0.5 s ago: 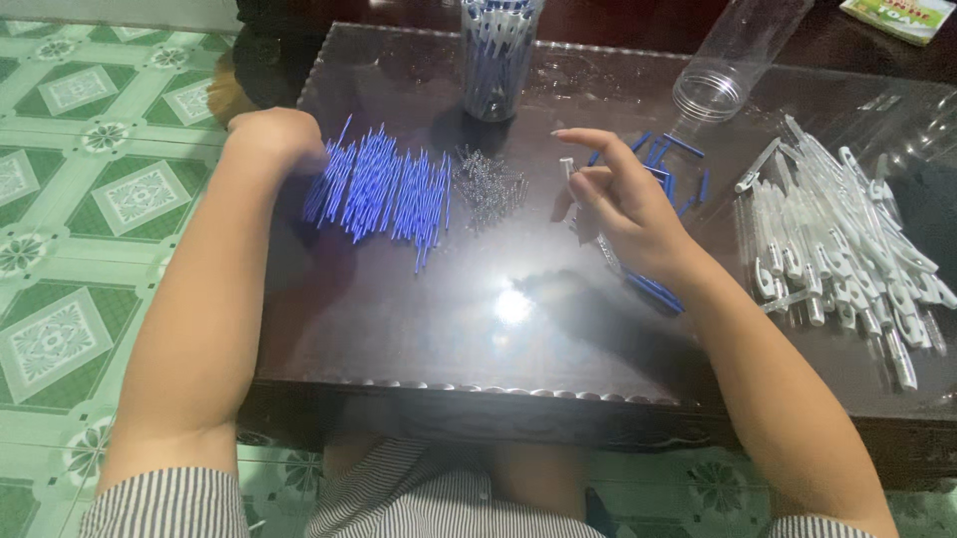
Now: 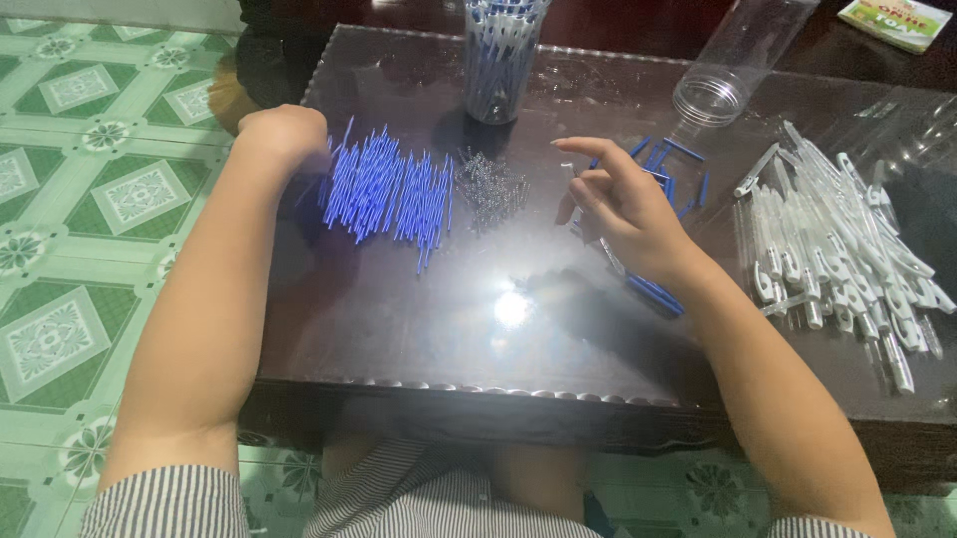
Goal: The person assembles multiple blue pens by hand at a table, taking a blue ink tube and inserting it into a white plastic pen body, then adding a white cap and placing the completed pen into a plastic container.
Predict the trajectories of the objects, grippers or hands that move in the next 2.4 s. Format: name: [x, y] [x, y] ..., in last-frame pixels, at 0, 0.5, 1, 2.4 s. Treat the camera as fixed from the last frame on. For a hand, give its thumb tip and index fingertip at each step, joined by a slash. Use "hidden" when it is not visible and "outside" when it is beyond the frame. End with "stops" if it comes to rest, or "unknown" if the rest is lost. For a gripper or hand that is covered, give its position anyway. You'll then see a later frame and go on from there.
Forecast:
blue ink tube: hidden [328, 129] [552, 161] [560, 147]
clear white pen body: [592, 217] [594, 212] [621, 196] [639, 181]
blue pen grip: hidden [588, 234] [588, 234] [557, 249]
left hand: [311, 157]/[308, 163] [306, 135]/[306, 132] [521, 144]/[513, 151] [541, 247]/[540, 240]
right hand: [574, 182]/[556, 143] [575, 185]/[554, 155] [598, 177]/[561, 152] [612, 171]/[587, 150]

